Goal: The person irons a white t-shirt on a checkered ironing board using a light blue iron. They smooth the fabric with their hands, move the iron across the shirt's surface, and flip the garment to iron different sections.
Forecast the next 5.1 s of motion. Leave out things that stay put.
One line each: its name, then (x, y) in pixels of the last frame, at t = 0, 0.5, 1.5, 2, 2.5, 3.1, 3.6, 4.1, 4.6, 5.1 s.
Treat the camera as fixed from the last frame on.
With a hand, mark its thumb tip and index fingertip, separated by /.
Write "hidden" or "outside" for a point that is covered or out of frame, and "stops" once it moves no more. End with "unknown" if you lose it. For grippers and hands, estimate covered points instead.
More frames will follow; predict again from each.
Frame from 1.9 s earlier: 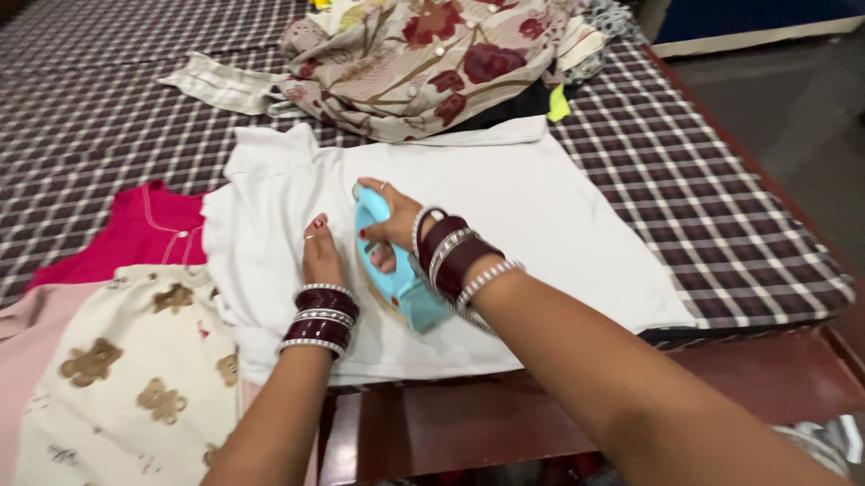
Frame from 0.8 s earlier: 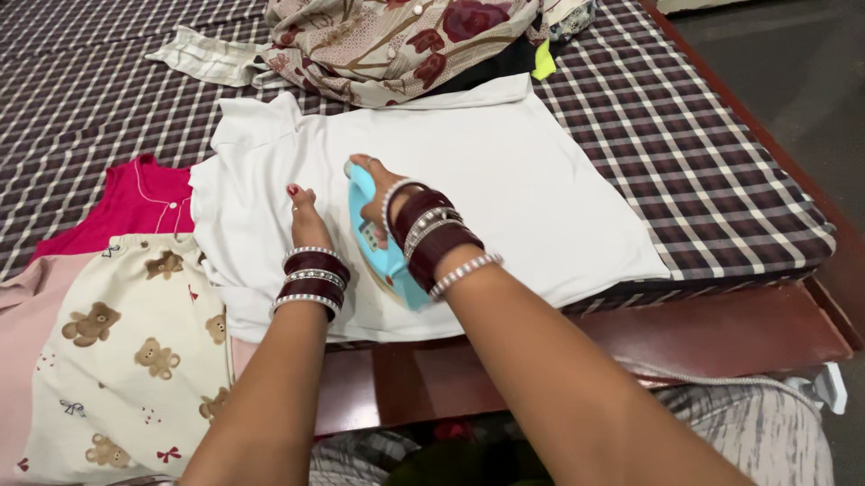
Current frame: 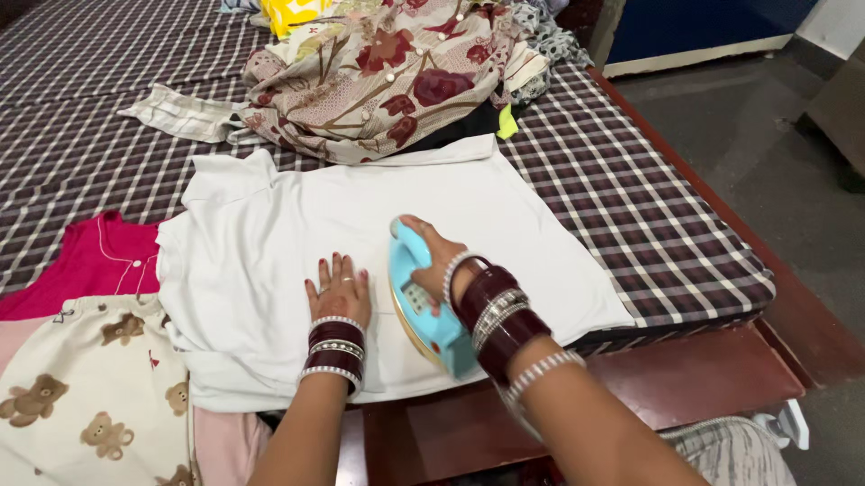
light blue iron: (423, 297) (443, 278) (403, 289) (421, 291) (458, 303) (509, 301) (521, 254) (526, 231) (578, 256) (642, 174)
left hand: (363, 272)/(344, 256) (389, 282)/(361, 254) (301, 268)/(309, 252) (332, 263)/(327, 256) (362, 276)/(331, 258) (402, 247)/(386, 229) (441, 253)/(411, 232) (465, 263)/(447, 232) (493, 251)/(471, 222) (489, 260)/(471, 230)
right hand: (416, 279)/(409, 217) (438, 255)/(426, 197) (387, 268)/(373, 213) (416, 272)/(397, 214) (456, 280)/(439, 219) (503, 282)/(485, 219) (524, 237)/(508, 181) (535, 216)/(520, 159) (581, 242)/(571, 184) (587, 203)/(567, 179)

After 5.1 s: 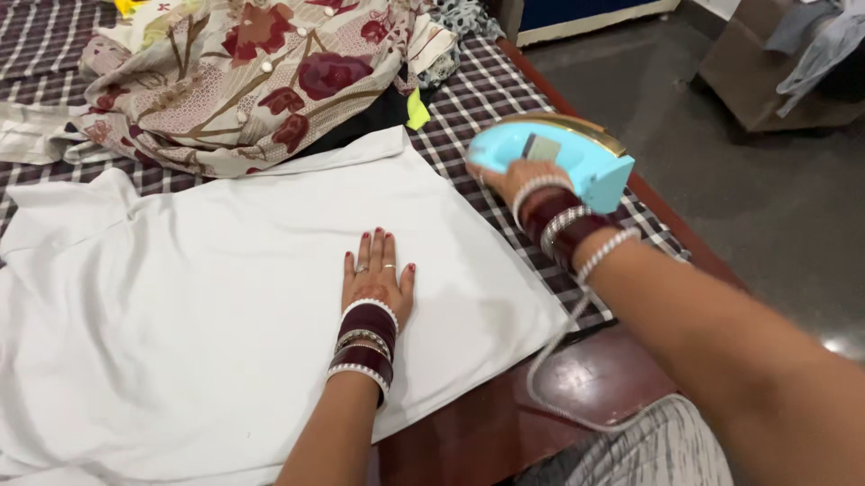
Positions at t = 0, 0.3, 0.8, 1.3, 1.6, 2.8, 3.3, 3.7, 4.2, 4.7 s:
light blue iron: (554, 159) (539, 181) (532, 188) stops
white t-shirt: (270, 313) (270, 313) (270, 313) (263, 312) (269, 300) (292, 357) stops
left hand: (409, 267)/(386, 235) (411, 266)/(389, 233) (370, 331)/(361, 282) (297, 464)/(338, 370) (275, 443)/(296, 407) (341, 274)/(317, 241) (317, 237)/(285, 212) (311, 239)/(284, 213) (305, 235)/(286, 208) (336, 262)/(301, 233)
right hand: (505, 193)/(482, 168) (498, 231)/(461, 200) (422, 391)/(396, 313) (448, 364)/(403, 346) (455, 322)/(437, 311) (380, 286)/(389, 240) (383, 208)/(373, 178) (335, 226)/(321, 208) (375, 216)/(391, 181) (438, 271)/(441, 239)

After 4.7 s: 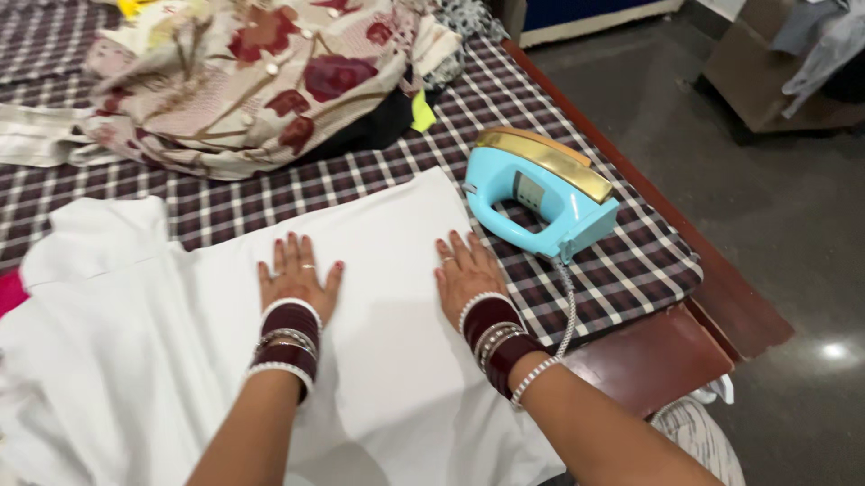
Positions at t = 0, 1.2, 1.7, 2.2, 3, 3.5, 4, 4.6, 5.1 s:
light blue iron: (541, 193) (544, 188) (473, 280) (412, 233) (362, 315) (342, 237) (303, 295) (283, 316) (246, 277)
left hand: (338, 263)/(303, 234) (315, 290)/(282, 258) (312, 287)/(282, 256) (310, 290)/(281, 259) (264, 291)/(231, 264) (264, 281)/(240, 253) (223, 284)/(195, 262) (207, 297)/(205, 279) (168, 300)/(180, 277)
right hand: (439, 272)/(442, 241) (503, 222)/(502, 202) (460, 242)/(469, 233) (408, 203)/(406, 147) (346, 284)/(350, 215) (327, 204)/(328, 149) (293, 264)/(288, 200) (277, 287)/(266, 221) (228, 241)/(218, 185)

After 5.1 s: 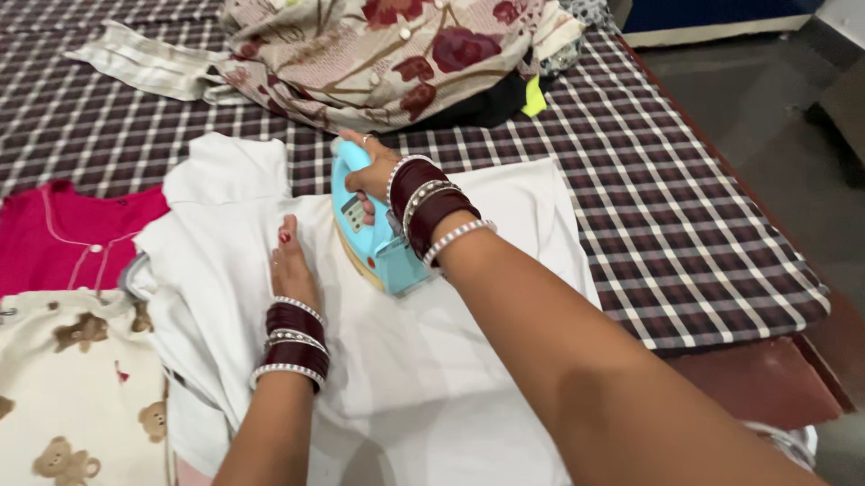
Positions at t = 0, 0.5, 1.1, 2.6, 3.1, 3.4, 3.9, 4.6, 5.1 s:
light blue iron: (369, 223) (362, 265) (343, 244) (443, 242) (491, 246) (493, 225) (529, 218) (545, 240) (541, 194)
left hand: (285, 233)/(290, 216) (235, 244)/(257, 220) (261, 238)/(265, 221) (362, 231)/(353, 219) (400, 247)/(372, 222) (421, 252)/(397, 222) (445, 240)/(428, 208) (431, 222)/(408, 190) (439, 246)/(412, 217)
right hand: (347, 188)/(342, 134) (342, 239)/(323, 181) (320, 216)/(305, 161) (438, 206)/(435, 150) (489, 219)/(482, 158) (497, 191)/(496, 135) (534, 182)/(536, 126) (553, 208)/(558, 147) (540, 167)/(547, 114)

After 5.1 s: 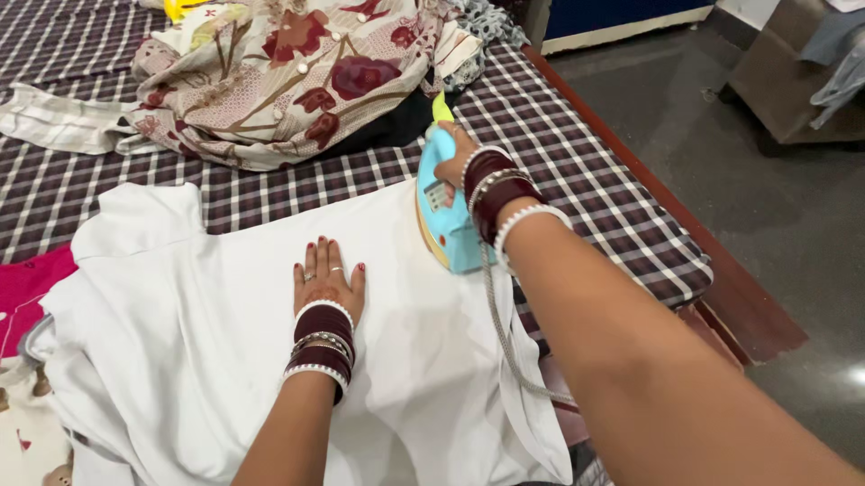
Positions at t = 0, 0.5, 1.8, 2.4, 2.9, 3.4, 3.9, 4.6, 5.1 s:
light blue iron: (447, 203) (411, 298) (310, 277) (320, 350) (388, 324) (460, 283) (490, 209) (542, 174) (542, 174)
left hand: (359, 267)/(330, 241) (281, 275)/(250, 251) (237, 273)/(230, 261) (209, 289)/(229, 271) (285, 273)/(293, 257) (371, 260)/(344, 238) (379, 262)/(350, 235) (381, 258)/(348, 229) (361, 261)/(325, 223)
right hand: (440, 177)/(441, 126) (393, 277)/(385, 209) (274, 253)/(272, 193) (291, 332)/(283, 256) (373, 299)/(365, 227) (451, 259)/(444, 196) (485, 187)/(479, 137) (456, 197)/(459, 191) (370, 224)/(368, 208)

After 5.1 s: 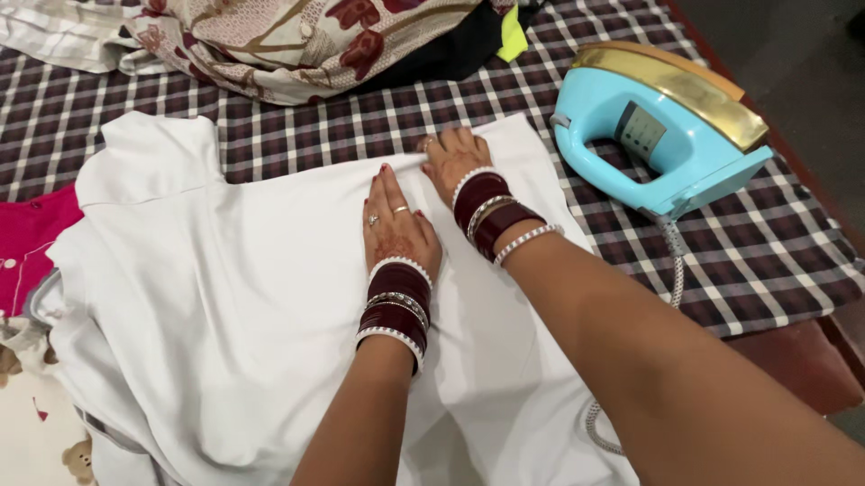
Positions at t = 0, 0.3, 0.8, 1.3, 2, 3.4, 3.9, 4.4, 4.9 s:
white t-shirt: (331, 311) (333, 337) (402, 405) (407, 390) (438, 334) (386, 314) (374, 323) (358, 369) (369, 340)
left hand: (418, 215)/(380, 167) (415, 219)/(408, 161) (270, 227)/(274, 205) (345, 149)/(302, 86) (262, 279)/(229, 267) (269, 221)/(205, 199) (268, 261)/(265, 258) (295, 293)/(258, 287) (412, 197)/(389, 167)
right hand: (428, 170)/(427, 151) (438, 214)/(437, 196) (624, 315)/(610, 282) (372, 141)/(371, 150) (496, 42)/(497, 61) (463, 195)/(491, 165) (486, 255)/(470, 200) (492, 238)/(491, 239) (465, 232)/(477, 221)

